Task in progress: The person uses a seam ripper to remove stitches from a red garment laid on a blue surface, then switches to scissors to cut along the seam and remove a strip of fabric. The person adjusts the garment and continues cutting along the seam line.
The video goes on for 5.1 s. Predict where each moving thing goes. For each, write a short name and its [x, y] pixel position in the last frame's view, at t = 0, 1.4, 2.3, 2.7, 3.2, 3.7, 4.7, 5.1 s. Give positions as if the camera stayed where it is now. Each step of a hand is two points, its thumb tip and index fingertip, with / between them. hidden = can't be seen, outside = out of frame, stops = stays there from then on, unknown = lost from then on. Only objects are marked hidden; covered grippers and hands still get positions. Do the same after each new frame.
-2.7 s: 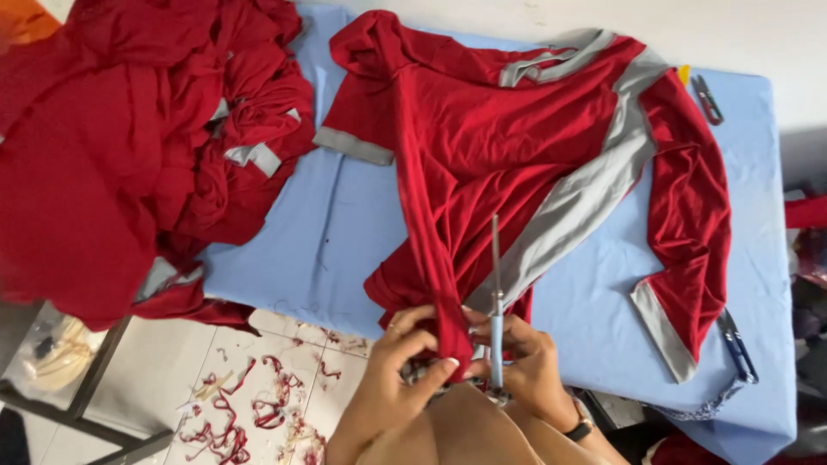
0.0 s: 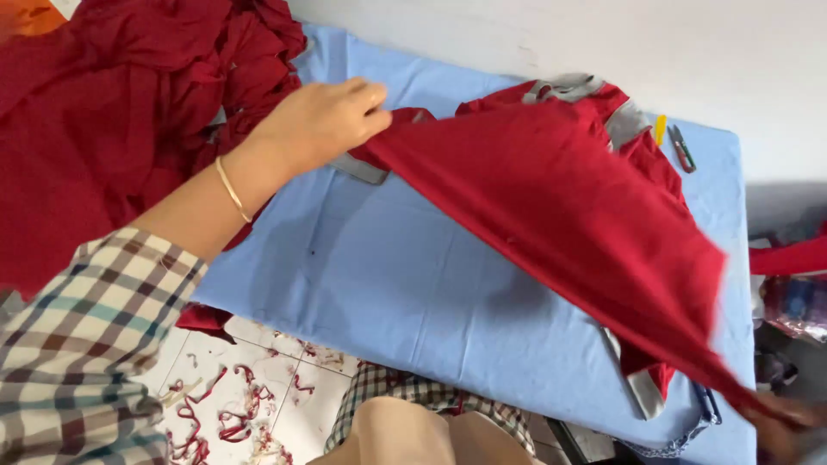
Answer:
red long-sleeved shirt with grey trim: [569, 200] [490, 203] stops
large scissors with blue-grey handles: hidden [511, 308] [491, 351] [481, 348] [477, 359] [476, 361] [466, 354] [475, 308]
left hand: [333, 110]/[354, 121] [371, 276]/[369, 291] [370, 309]/[379, 292] [370, 314]/[373, 303] [304, 319]/[314, 313] [360, 312]/[359, 320] [395, 333]/[375, 339] [385, 327]/[374, 334]
right hand: [703, 394]/[726, 387] [490, 350]/[514, 358] [499, 402]/[525, 390] [501, 403]/[524, 379] [494, 414]/[524, 390] [492, 414]/[521, 395] [474, 406]/[510, 394] [524, 334]/[522, 332]

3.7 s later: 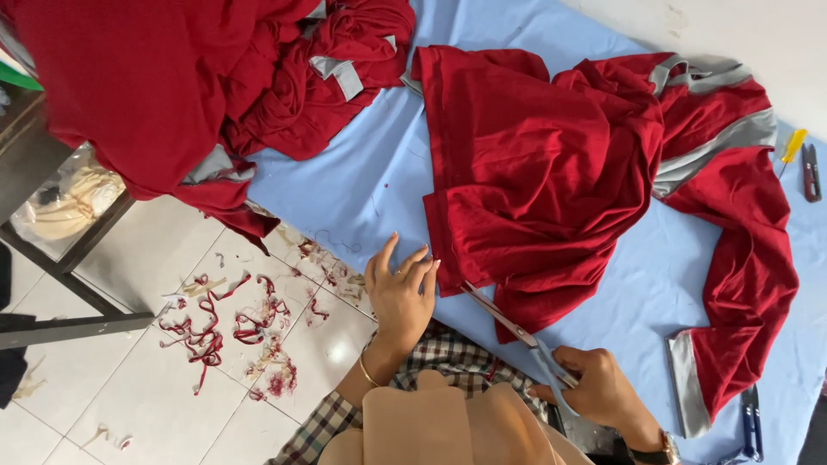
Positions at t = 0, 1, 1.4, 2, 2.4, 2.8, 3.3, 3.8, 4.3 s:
large scissors with blue-grey handles: [527, 338] [531, 330] [553, 287] [554, 278] [543, 275] [556, 323] [547, 320] [546, 326] [554, 328]
left hand: [435, 261]/[431, 268] [458, 290]/[434, 291] [452, 282]/[439, 286] [453, 280]/[452, 265] [449, 274]/[450, 256] [452, 280]/[454, 259] [453, 290]/[459, 271] [460, 296]/[466, 284] [462, 302]/[467, 288]
right hand: [532, 393]/[568, 383] [530, 383]/[568, 381] [597, 326]/[597, 324] [594, 296]/[595, 315] [589, 317]/[586, 311] [568, 365]/[592, 359] [568, 363]/[587, 356] [571, 362]/[582, 352] [595, 351]/[586, 349]

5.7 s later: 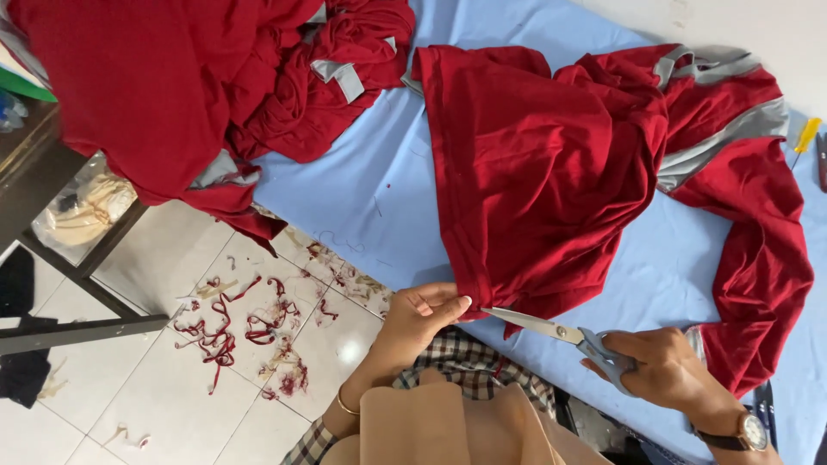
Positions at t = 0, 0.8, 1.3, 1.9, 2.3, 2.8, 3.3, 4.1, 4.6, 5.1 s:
large scissors with blue-grey handles: [567, 333] [576, 333] [578, 327] [575, 327] [577, 331] [578, 336] [578, 366] [548, 395] [574, 393] [574, 388]
left hand: [468, 302]/[474, 292] [464, 301]/[473, 303] [467, 302]/[472, 303] [471, 302]/[476, 306] [477, 309]/[482, 294] [477, 311]/[482, 294] [488, 328]/[489, 306] [493, 338]/[492, 317] [497, 344]/[497, 325] [495, 343]/[495, 324]
right hand: [590, 363]/[606, 360] [596, 364]/[614, 355] [608, 354]/[610, 343] [633, 348]/[617, 346] [601, 362]/[622, 354] [621, 357]/[621, 357] [631, 402]/[628, 399] [564, 435]/[576, 428] [622, 440]/[615, 429] [625, 433]/[613, 416]

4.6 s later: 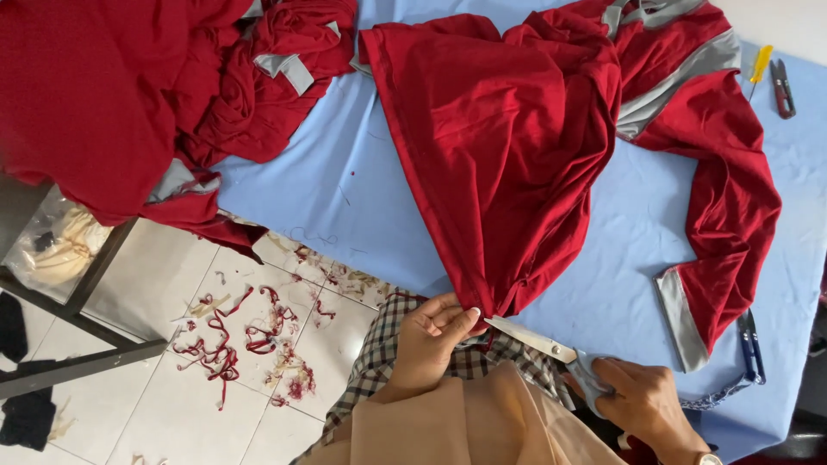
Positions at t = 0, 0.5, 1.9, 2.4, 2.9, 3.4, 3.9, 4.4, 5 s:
large scissors with blue-grey handles: [561, 351] [561, 347] [536, 367] [536, 364] [530, 360] [527, 351] [517, 345] [515, 341] [507, 328]
left hand: [474, 313]/[473, 296] [471, 312]/[470, 295] [486, 320]/[492, 305] [491, 321]/[496, 301] [492, 316]/[501, 301] [487, 316]/[497, 307] [480, 311]/[490, 290] [479, 308]/[487, 303] [478, 297]/[490, 276]
right hand: [611, 390]/[603, 379] [615, 382]/[601, 368] [560, 407]/[563, 405] [558, 403]/[559, 402] [548, 399]/[556, 403] [543, 391]/[553, 403] [526, 387]/[549, 394] [533, 386]/[543, 393] [518, 370]/[540, 380]

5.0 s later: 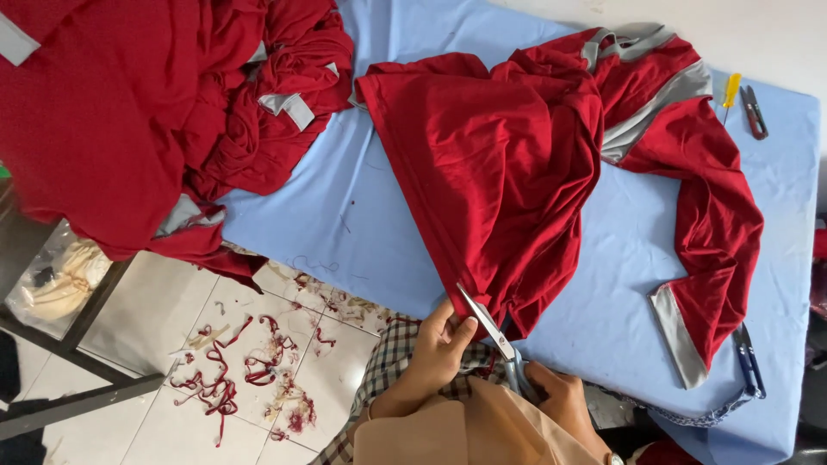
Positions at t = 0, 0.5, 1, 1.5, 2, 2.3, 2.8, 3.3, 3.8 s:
large scissors with blue-grey handles: [505, 347] [502, 350] [501, 338] [496, 336] [495, 336] [491, 334] [491, 326] [485, 319] [479, 319]
left hand: [475, 317]/[485, 297] [463, 301]/[478, 291] [467, 304]/[476, 296] [465, 299]/[474, 288] [448, 288]/[449, 309] [453, 294]/[460, 272] [443, 289]/[456, 286] [443, 285]/[445, 251] [434, 275]/[442, 280]
right hand: [518, 390]/[540, 400] [511, 394]/[531, 399] [523, 388]/[526, 387] [483, 389]/[513, 383] [484, 381]/[515, 387] [472, 389]/[515, 383] [483, 373]/[500, 377] [471, 376]/[512, 373] [465, 375]/[488, 372]

